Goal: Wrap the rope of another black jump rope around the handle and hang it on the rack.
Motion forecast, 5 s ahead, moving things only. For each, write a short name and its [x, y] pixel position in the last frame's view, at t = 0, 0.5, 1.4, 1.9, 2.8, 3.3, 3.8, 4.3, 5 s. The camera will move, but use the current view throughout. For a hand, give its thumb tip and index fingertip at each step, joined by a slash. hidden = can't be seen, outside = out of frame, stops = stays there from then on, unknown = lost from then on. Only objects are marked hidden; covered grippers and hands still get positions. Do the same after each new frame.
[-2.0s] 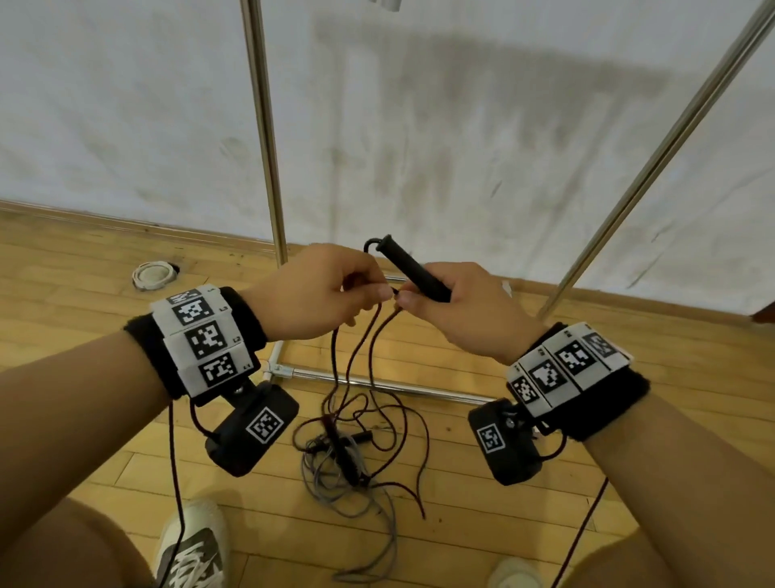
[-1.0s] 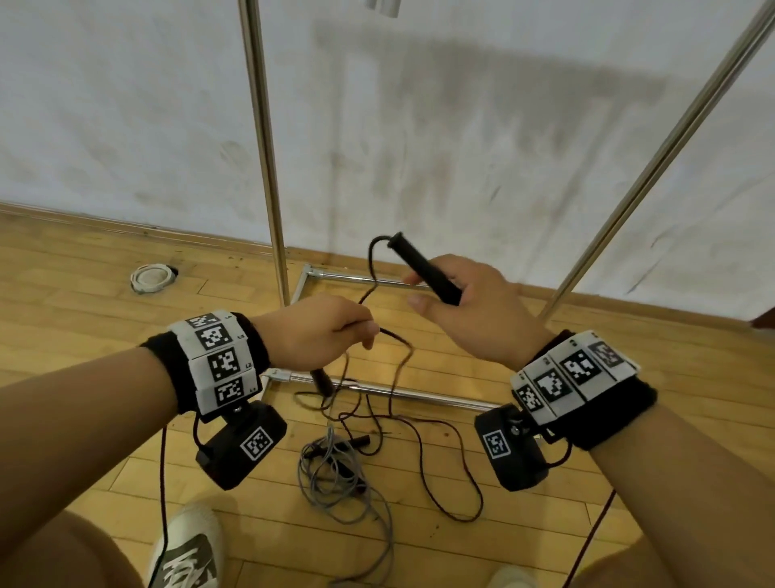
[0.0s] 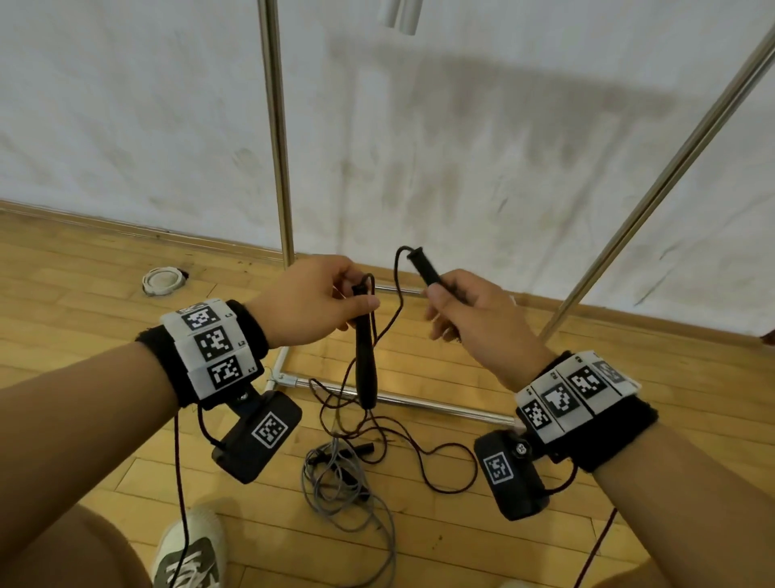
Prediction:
black jump rope: [373, 333] [394, 336] [429, 273] [421, 265] [375, 221] [416, 236] [415, 239] [421, 255] [422, 399]
left hand: [378, 297]/[371, 287] [403, 289]/[403, 276] [424, 309]/[418, 310] [406, 294]/[410, 292] [363, 246]/[365, 253] [403, 273]/[411, 273] [416, 264]/[411, 287] [417, 277]/[407, 291] [405, 411]/[382, 400]
right hand: [429, 286]/[421, 291] [385, 329]/[384, 301] [428, 268]/[428, 260] [437, 289]/[457, 283] [442, 272]/[425, 262] [417, 277]/[414, 278] [399, 286]/[410, 303] [425, 320]/[430, 335] [405, 362]/[430, 364]

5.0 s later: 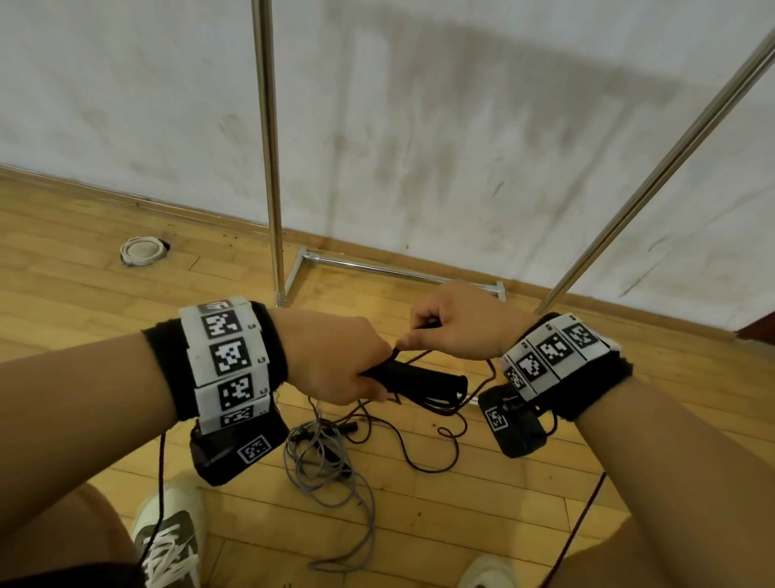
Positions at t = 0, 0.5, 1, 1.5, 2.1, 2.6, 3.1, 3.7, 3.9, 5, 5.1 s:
black jump rope: [409, 379] [371, 318] [386, 257] [391, 250] [405, 278] [414, 371] [397, 351] [398, 280] [409, 282] [416, 353] [413, 379]
left hand: [391, 390]/[369, 379] [375, 329]/[347, 336] [371, 272]/[358, 287] [378, 272]/[377, 281] [389, 300]/[385, 310] [392, 383]/[380, 390] [378, 362]/[361, 372] [387, 300]/[375, 309] [395, 306]/[404, 309] [393, 369]/[386, 373] [390, 391]/[382, 393]
right hand: [393, 342]/[418, 345] [380, 310]/[378, 330] [370, 285]/[369, 293] [405, 313]/[386, 319] [396, 337]/[383, 344] [400, 324]/[417, 344] [404, 285]/[409, 336] [401, 314]/[397, 323] [412, 311]/[403, 337] [420, 343]/[423, 350] [415, 341]/[432, 346]

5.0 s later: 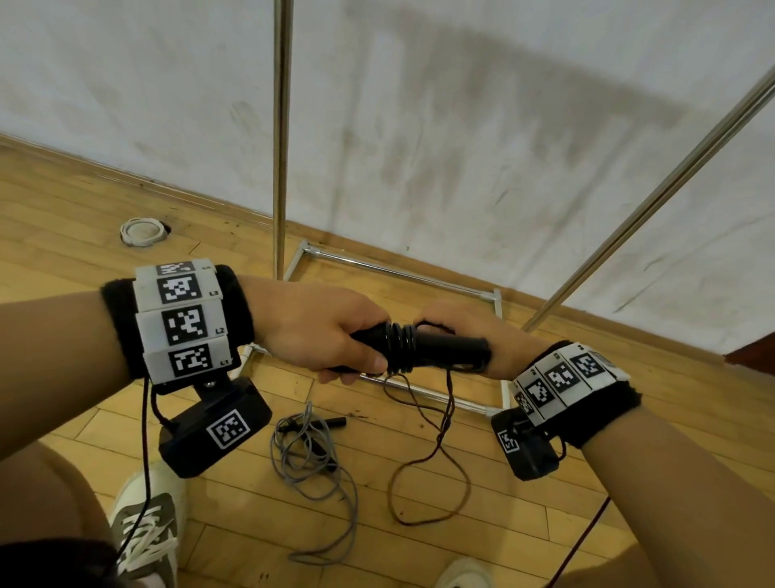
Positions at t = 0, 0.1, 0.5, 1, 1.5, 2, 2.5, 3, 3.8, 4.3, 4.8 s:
black jump rope: [412, 348] [407, 374] [392, 348] [391, 280] [402, 267] [415, 313] [405, 386] [384, 320] [410, 285] [417, 325] [406, 377]
left hand: [389, 362]/[381, 365] [384, 383]/[376, 385] [374, 360]/[360, 360] [376, 295]/[360, 300] [389, 284]/[381, 292] [394, 331]/[390, 334] [386, 399]/[375, 398] [370, 335]/[357, 335] [394, 302]/[387, 306] [398, 340]/[390, 344] [389, 390]/[378, 389]
right hand: [416, 340]/[419, 347] [412, 337]/[428, 344] [403, 309]/[422, 320] [407, 308]/[403, 305] [427, 310]/[401, 292] [423, 342]/[413, 355] [412, 333]/[427, 350] [424, 301]/[410, 329] [435, 331]/[420, 327] [426, 336]/[419, 355] [418, 347]/[443, 348]

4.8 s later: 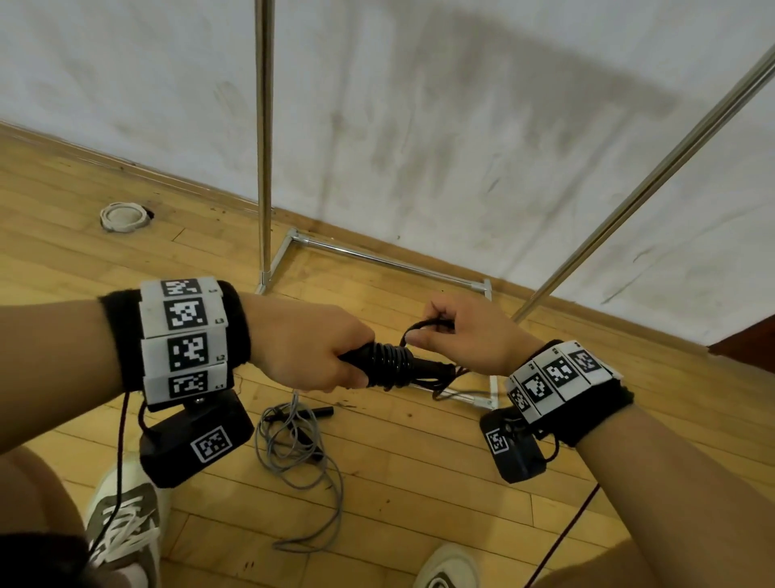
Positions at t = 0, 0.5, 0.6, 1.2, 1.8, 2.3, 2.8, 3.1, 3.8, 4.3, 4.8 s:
black jump rope: [390, 365] [376, 286] [383, 270] [396, 267] [397, 329] [374, 349] [373, 276] [383, 261] [391, 262] [395, 296] [381, 349]
left hand: [372, 378]/[360, 377] [362, 302]/[352, 304] [367, 288]/[359, 292] [373, 286]/[369, 295] [372, 344]/[367, 347] [356, 360]/[346, 358] [354, 292]/[342, 295] [364, 278]/[359, 283] [372, 280]/[378, 287] [371, 312]/[368, 317] [363, 361]/[353, 359]
right hand: [403, 335]/[428, 336] [418, 293]/[412, 293] [418, 288]/[418, 292] [426, 307]/[410, 336] [430, 343]/[424, 355] [411, 320]/[425, 329] [414, 293]/[408, 290] [412, 282]/[395, 296] [419, 285]/[393, 319] [416, 316]/[421, 326] [412, 291]/[432, 318]

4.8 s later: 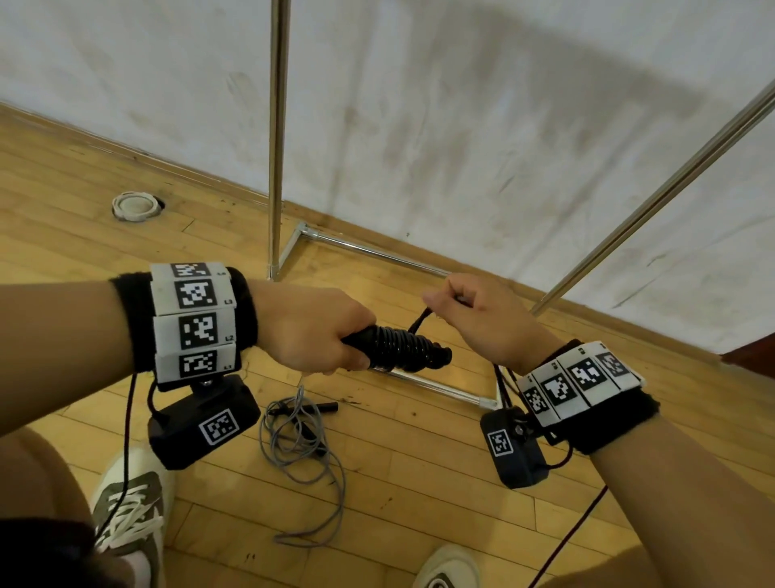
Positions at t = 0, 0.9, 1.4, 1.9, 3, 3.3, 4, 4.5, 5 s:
black jump rope: [390, 348] [387, 246] [386, 226] [394, 222] [391, 379] [390, 315] [401, 292] [390, 290] [385, 268]
left hand: [371, 359]/[361, 357] [371, 263]/[361, 269] [371, 244]/[363, 252] [379, 241]/[375, 248] [370, 384]/[355, 382] [368, 328]/[352, 323] [383, 313]/[370, 305] [407, 293]/[393, 296] [399, 278]/[402, 268]
right hand: [423, 290]/[442, 318] [429, 286]/[408, 302] [454, 258]/[419, 280] [432, 283]/[406, 288] [411, 335]/[420, 342] [429, 299]/[415, 292] [431, 281]/[432, 281] [411, 285]/[418, 276] [402, 281]/[406, 276]

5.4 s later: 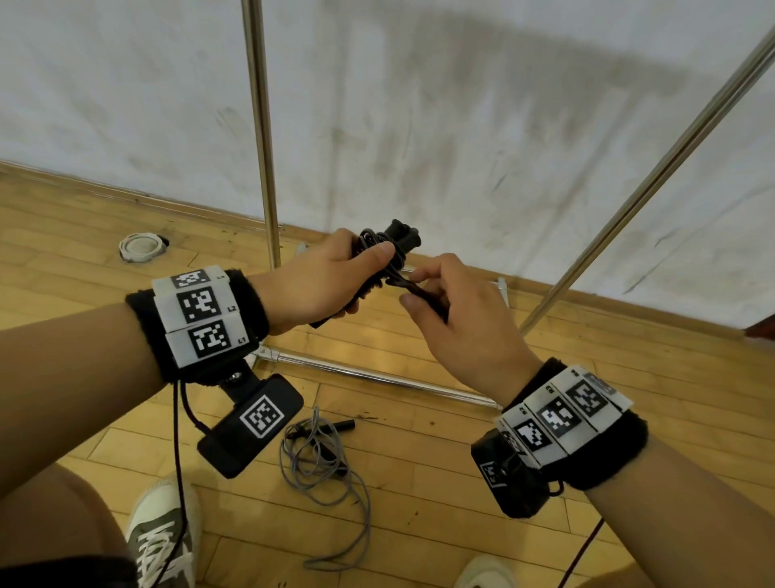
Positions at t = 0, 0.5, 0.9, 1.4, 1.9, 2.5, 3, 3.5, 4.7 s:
black jump rope: [375, 261] [340, 243] [334, 234] [342, 245] [328, 239] [299, 231] [299, 232] [365, 243] [299, 219]
left hand: [392, 240]/[380, 266] [355, 226]/[338, 246] [347, 219]/[331, 240] [355, 236]/[334, 249] [339, 228]/[319, 235] [308, 221]/[290, 238] [308, 224]/[282, 234] [376, 228]/[356, 243] [309, 206]/[291, 221]
right hand: [401, 295]/[410, 279] [423, 309]/[423, 313] [427, 322]/[428, 321] [413, 305]/[398, 314] [411, 296]/[386, 305] [442, 307]/[439, 300] [460, 326]/[454, 321] [388, 314]/[392, 285] [419, 324]/[405, 310]

